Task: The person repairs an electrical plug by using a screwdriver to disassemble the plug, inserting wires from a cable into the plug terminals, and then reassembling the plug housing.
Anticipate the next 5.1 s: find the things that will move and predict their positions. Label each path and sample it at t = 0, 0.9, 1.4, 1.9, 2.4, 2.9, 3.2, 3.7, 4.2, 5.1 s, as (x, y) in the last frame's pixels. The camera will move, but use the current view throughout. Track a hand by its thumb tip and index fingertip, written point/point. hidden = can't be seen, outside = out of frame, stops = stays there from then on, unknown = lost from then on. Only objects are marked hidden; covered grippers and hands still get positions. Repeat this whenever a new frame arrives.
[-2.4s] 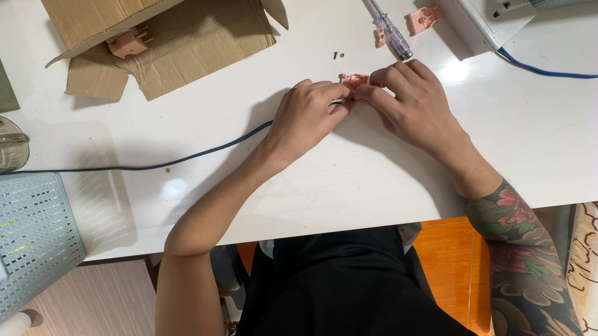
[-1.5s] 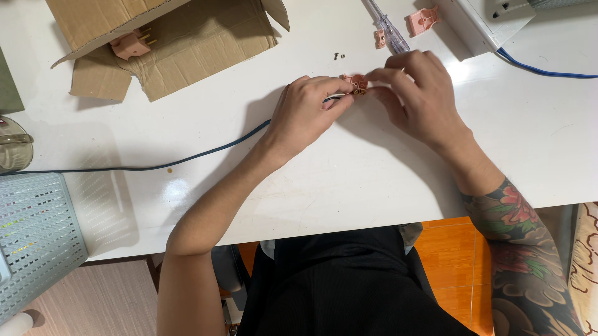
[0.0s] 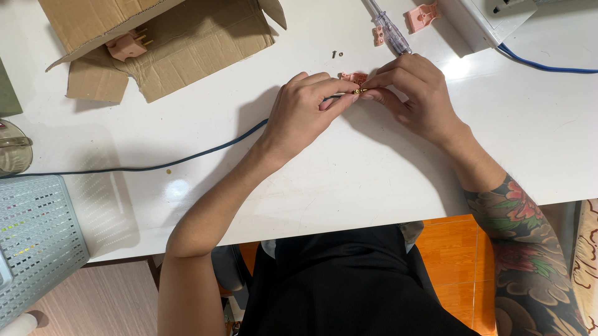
clear-handled screwdriver: (390, 30) (390, 30) (390, 30) (390, 30) (390, 30) (390, 30) (401, 16) (424, 66) (422, 69) (405, 84)
left hand: (354, 95)/(354, 90) (358, 96)/(357, 90) (350, 98)/(353, 94) (351, 101)/(353, 97) (343, 94)/(344, 100) (356, 92)/(360, 86) (354, 92)/(356, 85) (352, 92)/(352, 93) (351, 98)/(352, 96) (355, 99)/(357, 96)
right hand: (363, 88)/(366, 85) (366, 87)/(371, 83) (368, 88)/(363, 84) (362, 83)/(366, 88) (362, 76)/(359, 75) (400, 38)/(411, 27) (413, 30)/(418, 24) (446, 67)/(446, 46) (429, 73)/(439, 55) (408, 91)/(425, 67)

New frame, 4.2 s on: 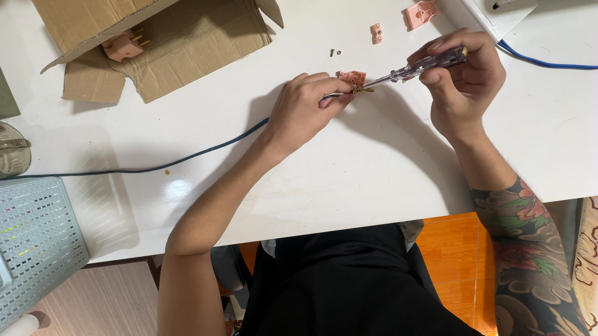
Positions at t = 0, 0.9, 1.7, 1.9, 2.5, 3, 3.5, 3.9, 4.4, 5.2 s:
clear-handled screwdriver: (420, 66) (403, 81) (406, 83) (408, 84) (431, 14) (408, 33) (405, 25) stops
brass plug pin: (363, 89) (361, 91) (366, 93) (367, 94) (351, 54) (334, 38) (336, 40) (346, 54) (346, 60) (350, 59)
left hand: (350, 96)/(350, 95) (353, 98)/(355, 94) (357, 101)/(359, 98) (359, 102)/(359, 98) (346, 79)/(328, 60) (328, 59)/(324, 58) (320, 58)/(324, 63) (346, 82)/(349, 70) (348, 88)/(351, 71) (344, 80)/(355, 74)
right hand: (428, 71)/(438, 52) (406, 89)/(423, 64) (419, 82)/(420, 72) (409, 88)/(421, 80) (427, 26)/(425, 29) (402, 32)/(401, 18) (363, 94)/(375, 79) (366, 87)/(371, 83) (364, 87)/(369, 82) (367, 83)/(370, 81)

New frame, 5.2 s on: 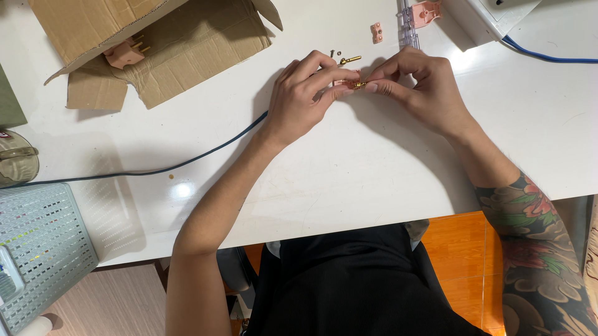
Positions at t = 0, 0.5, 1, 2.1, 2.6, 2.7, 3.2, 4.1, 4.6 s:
brass plug pin: (361, 85) (360, 84) (355, 85) (367, 76) (369, 74) (370, 74) (363, 81) (357, 85) (356, 85)
right hand: (368, 83)/(371, 82) (367, 86)/(364, 80) (361, 88)/(361, 84) (370, 78)/(368, 73) (374, 72)/(373, 68) (375, 71)/(372, 66) (368, 76)/(365, 72) (362, 82)/(360, 77) (367, 80)/(357, 73)

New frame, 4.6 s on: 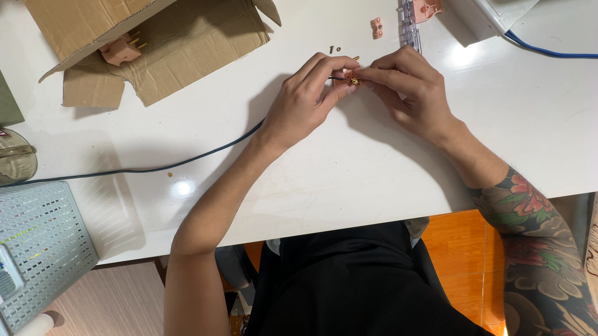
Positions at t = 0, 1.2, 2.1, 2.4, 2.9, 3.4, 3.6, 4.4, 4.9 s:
brass plug pin: (355, 58) (351, 57) (348, 54) (349, 58) (345, 53) (344, 56) (343, 56) (342, 62) (342, 63)
left hand: (350, 85)/(355, 66) (351, 87)/(351, 80) (344, 81)/(348, 75) (342, 81)/(349, 76) (344, 78)/(346, 74) (344, 80)/(345, 75) (344, 80)/(344, 75) (338, 79)/(342, 77) (332, 79)/(341, 77)
right hand: (367, 76)/(356, 69) (373, 73)/(370, 79) (376, 75)/(369, 83) (370, 76)/(366, 81) (367, 75)/(363, 71) (366, 76)/(362, 71) (366, 79)/(361, 71) (347, 81)/(357, 68) (340, 77)/(360, 66)

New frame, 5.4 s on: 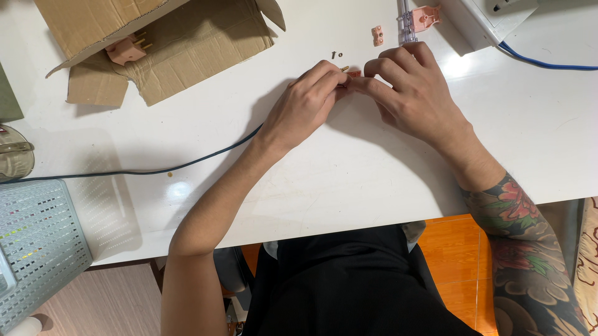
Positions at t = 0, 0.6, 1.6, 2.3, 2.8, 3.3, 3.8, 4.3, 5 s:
left hand: (328, 83)/(343, 83) (331, 88)/(344, 83) (347, 85)/(349, 80) (349, 83)/(352, 79) (348, 82)/(352, 79) (338, 82)/(349, 76) (327, 82)/(344, 83) (324, 84)/(346, 83) (332, 80)/(347, 75)
right hand: (379, 72)/(352, 75) (358, 75)/(358, 70) (363, 82)/(365, 77) (366, 79)/(365, 74) (365, 82)/(363, 76) (359, 81)/(353, 77) (371, 70)/(355, 75) (375, 70)/(357, 77) (374, 68)/(357, 72)

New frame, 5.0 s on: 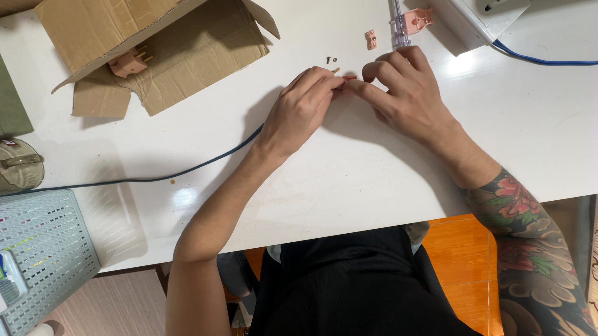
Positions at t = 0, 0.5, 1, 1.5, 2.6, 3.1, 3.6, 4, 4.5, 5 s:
clear-handled screwdriver: (399, 28) (399, 28) (399, 28) (429, 29) (405, 83) (397, 83) (398, 86) (396, 90) stops
brass plug pin: (335, 70) (334, 67) (333, 56) (333, 57) (332, 60) (334, 62) stops
brass plug pin: hidden hidden (349, 73) (349, 75) (349, 79) (352, 82) (356, 84) stops
left hand: (327, 84)/(341, 80) (331, 80)/(339, 87) (332, 75)/(336, 73) (334, 79)/(337, 73) (338, 79)/(342, 78) (315, 89)/(344, 78) (343, 86)/(349, 81) (349, 86)/(351, 82) (349, 86)/(351, 79) (343, 84)/(352, 78)
right hand: (367, 71)/(350, 76) (365, 69)/(355, 71) (396, 50)/(416, 31) (425, 35)/(436, 21) (402, 88)/(416, 73) (423, 88)/(421, 71) (402, 92)/(425, 84) (409, 92)/(419, 87) (407, 96)/(411, 88) (397, 89)/(411, 85)

